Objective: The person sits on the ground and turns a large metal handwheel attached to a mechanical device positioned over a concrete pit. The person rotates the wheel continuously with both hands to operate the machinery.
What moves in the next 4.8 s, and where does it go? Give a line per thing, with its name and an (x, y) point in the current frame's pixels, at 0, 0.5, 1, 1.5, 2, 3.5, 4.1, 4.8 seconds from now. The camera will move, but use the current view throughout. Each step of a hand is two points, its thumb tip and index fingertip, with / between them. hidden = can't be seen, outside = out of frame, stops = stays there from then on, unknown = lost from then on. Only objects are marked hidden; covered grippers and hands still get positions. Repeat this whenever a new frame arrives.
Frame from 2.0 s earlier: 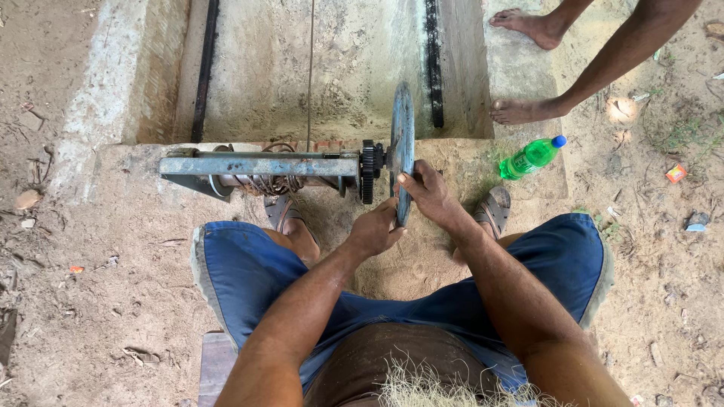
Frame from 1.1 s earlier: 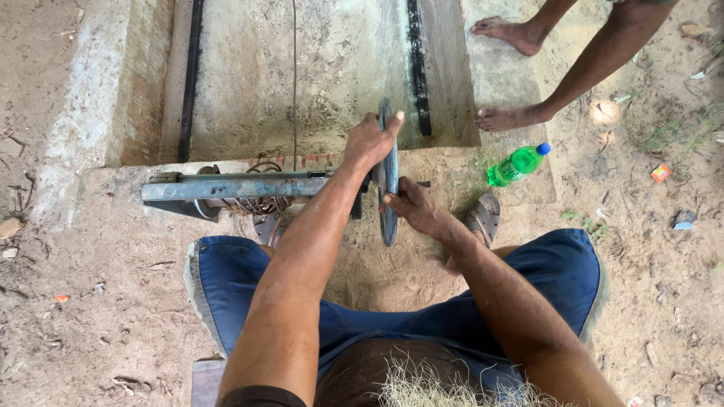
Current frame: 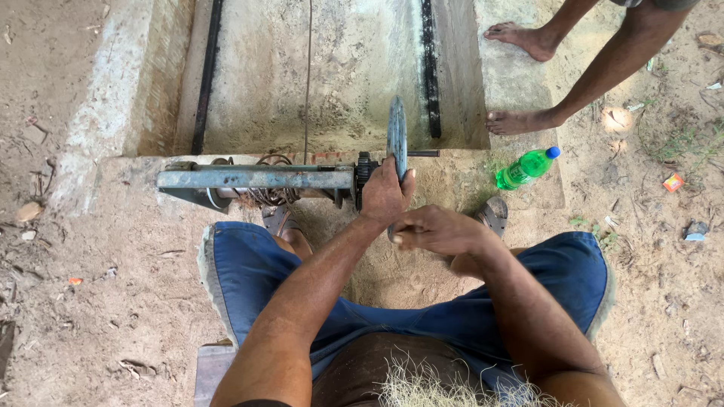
left hand: (409, 173)/(392, 158) (410, 179)/(391, 161) (416, 180)/(401, 168) (416, 181)/(402, 172) (415, 204)/(404, 192) (413, 229)/(400, 222) (381, 186)/(385, 180) (412, 130)/(390, 124)
right hand: (397, 240)/(396, 241) (361, 269)/(347, 242) (365, 249)/(369, 228) (370, 246)/(372, 228) (397, 211)/(391, 207) (404, 190)/(412, 192) (400, 207)/(409, 204) (394, 217)/(404, 210)

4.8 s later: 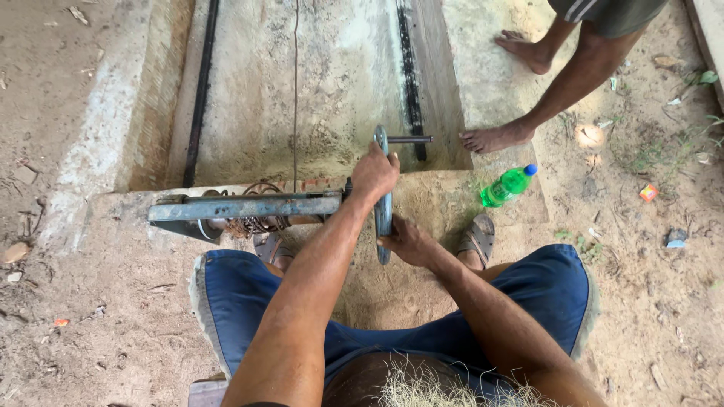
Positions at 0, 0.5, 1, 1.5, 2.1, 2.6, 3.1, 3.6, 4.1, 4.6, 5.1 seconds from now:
left hand: (391, 154)/(370, 149) (399, 172)/(376, 155) (402, 195)/(381, 176) (405, 220)/(380, 196) (407, 244)/(385, 216) (364, 206)/(371, 208) (395, 150)/(379, 162) (397, 168)/(387, 187) (398, 203)/(384, 203) (401, 244)/(386, 228) (395, 263)/(384, 232)
right hand: (379, 239)/(389, 232) (383, 253)/(388, 242) (422, 217)/(417, 217) (410, 202)/(414, 190) (388, 213)/(395, 207) (389, 217)/(397, 211) (385, 234)/(395, 225) (383, 249)/(393, 237) (414, 223)/(413, 225) (399, 207)/(405, 191) (388, 202)/(397, 189)

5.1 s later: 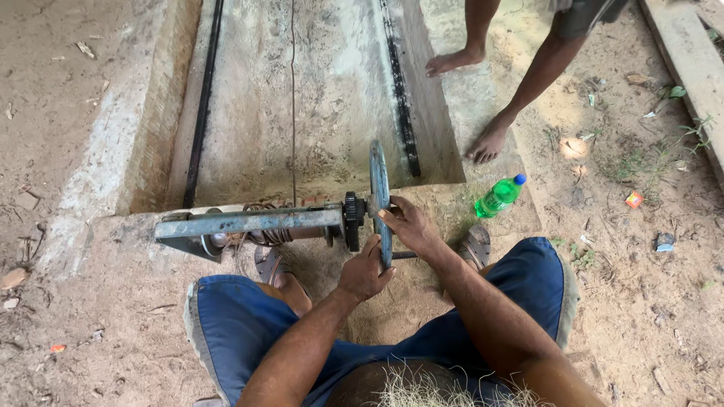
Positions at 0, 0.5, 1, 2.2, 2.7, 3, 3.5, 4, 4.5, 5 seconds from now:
left hand: (392, 273)/(380, 243) (392, 269)/(383, 246) (357, 208)/(364, 215) (386, 200)/(374, 196) (390, 223)/(372, 203) (392, 228)/(373, 206) (396, 244)/(377, 220) (397, 251)/(379, 224) (361, 227)/(374, 228) (355, 186)/(358, 192)
right hand: (383, 213)/(391, 201) (382, 224)/(386, 227) (379, 245)/(387, 241) (377, 287)/(380, 277) (405, 227)/(401, 224) (400, 216)/(400, 205) (384, 212)/(390, 203) (379, 221)/(384, 222) (375, 229)/(378, 229) (369, 238)/(377, 238)

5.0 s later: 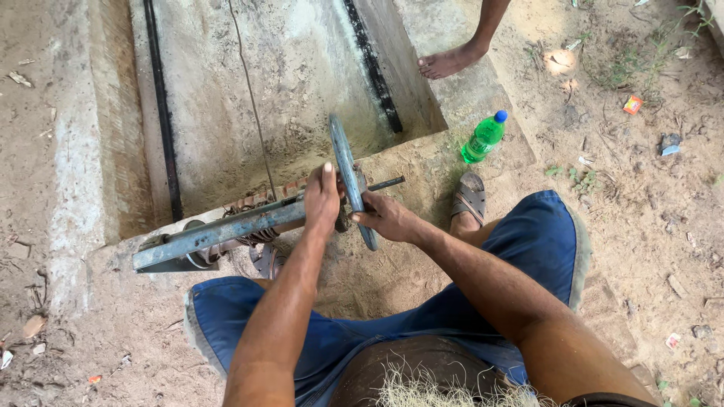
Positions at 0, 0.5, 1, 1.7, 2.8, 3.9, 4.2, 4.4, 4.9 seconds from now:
left hand: (325, 166)/(333, 170) (350, 138)/(330, 146) (344, 135)/(324, 140) (359, 179)/(333, 167) (381, 227)/(352, 206) (343, 211)/(345, 209) (333, 171)/(336, 173) (328, 152)/(332, 164) (346, 144)/(338, 154)
right hand: (352, 218)/(362, 214) (358, 241)/(367, 233) (358, 256)/(369, 242) (383, 200)/(382, 201) (352, 207)/(366, 204) (350, 213)/(363, 206) (351, 213)/(362, 208) (351, 215)/(363, 208) (351, 221)/(364, 211)

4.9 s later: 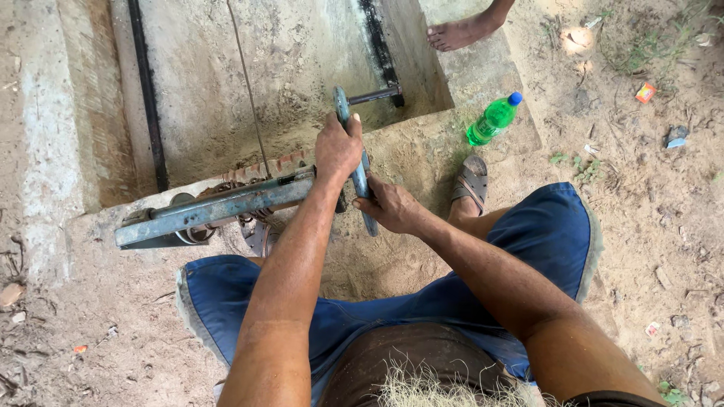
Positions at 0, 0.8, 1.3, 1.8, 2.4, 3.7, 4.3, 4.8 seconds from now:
blue metal handwheel: (355, 162) (343, 161) (360, 154) (366, 150) (359, 153) (367, 153) (377, 155) (370, 166)
left hand: (354, 118)/(344, 128) (361, 172)/(335, 155) (393, 198)/(369, 172) (398, 200)/(385, 184) (386, 199)/(386, 189) (385, 154)/(351, 124) (385, 141)/(352, 118) (352, 125)/(350, 121)
right hand: (355, 204)/(369, 194) (380, 204)/(375, 197) (385, 126)/(396, 92) (370, 122)/(396, 100) (363, 164)/(389, 128) (395, 222)/(379, 202) (376, 190)/(376, 187) (365, 150)/(360, 148)

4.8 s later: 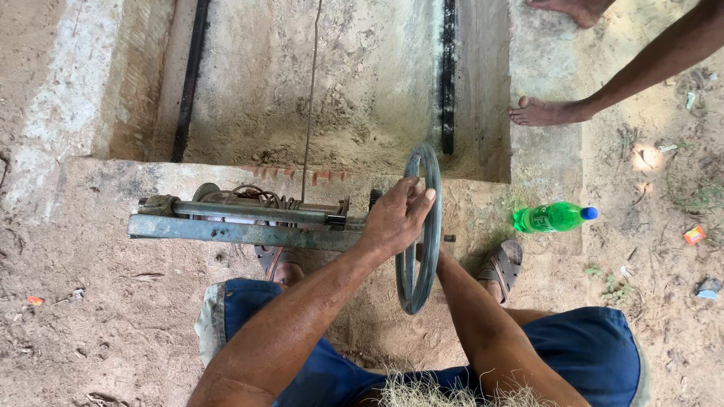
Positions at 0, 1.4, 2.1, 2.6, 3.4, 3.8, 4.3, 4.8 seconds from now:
blue metal handwheel: (419, 228) (428, 219) (434, 217) (437, 220) (441, 220) stops
left hand: (432, 196)/(421, 182) (433, 297)/(426, 273) (421, 316)/(421, 299) (430, 313)/(432, 294) (440, 267)/(437, 264) (435, 253)/(430, 251) (457, 202)/(445, 194) (482, 206)/(460, 207)
right hand: (411, 203)/(403, 196) (422, 174)/(422, 168) (446, 156)/(450, 143) (463, 163)/(467, 153) (477, 220)/(483, 214) (460, 253)/(473, 244) (451, 284)/(462, 272) (438, 297)/(436, 282)

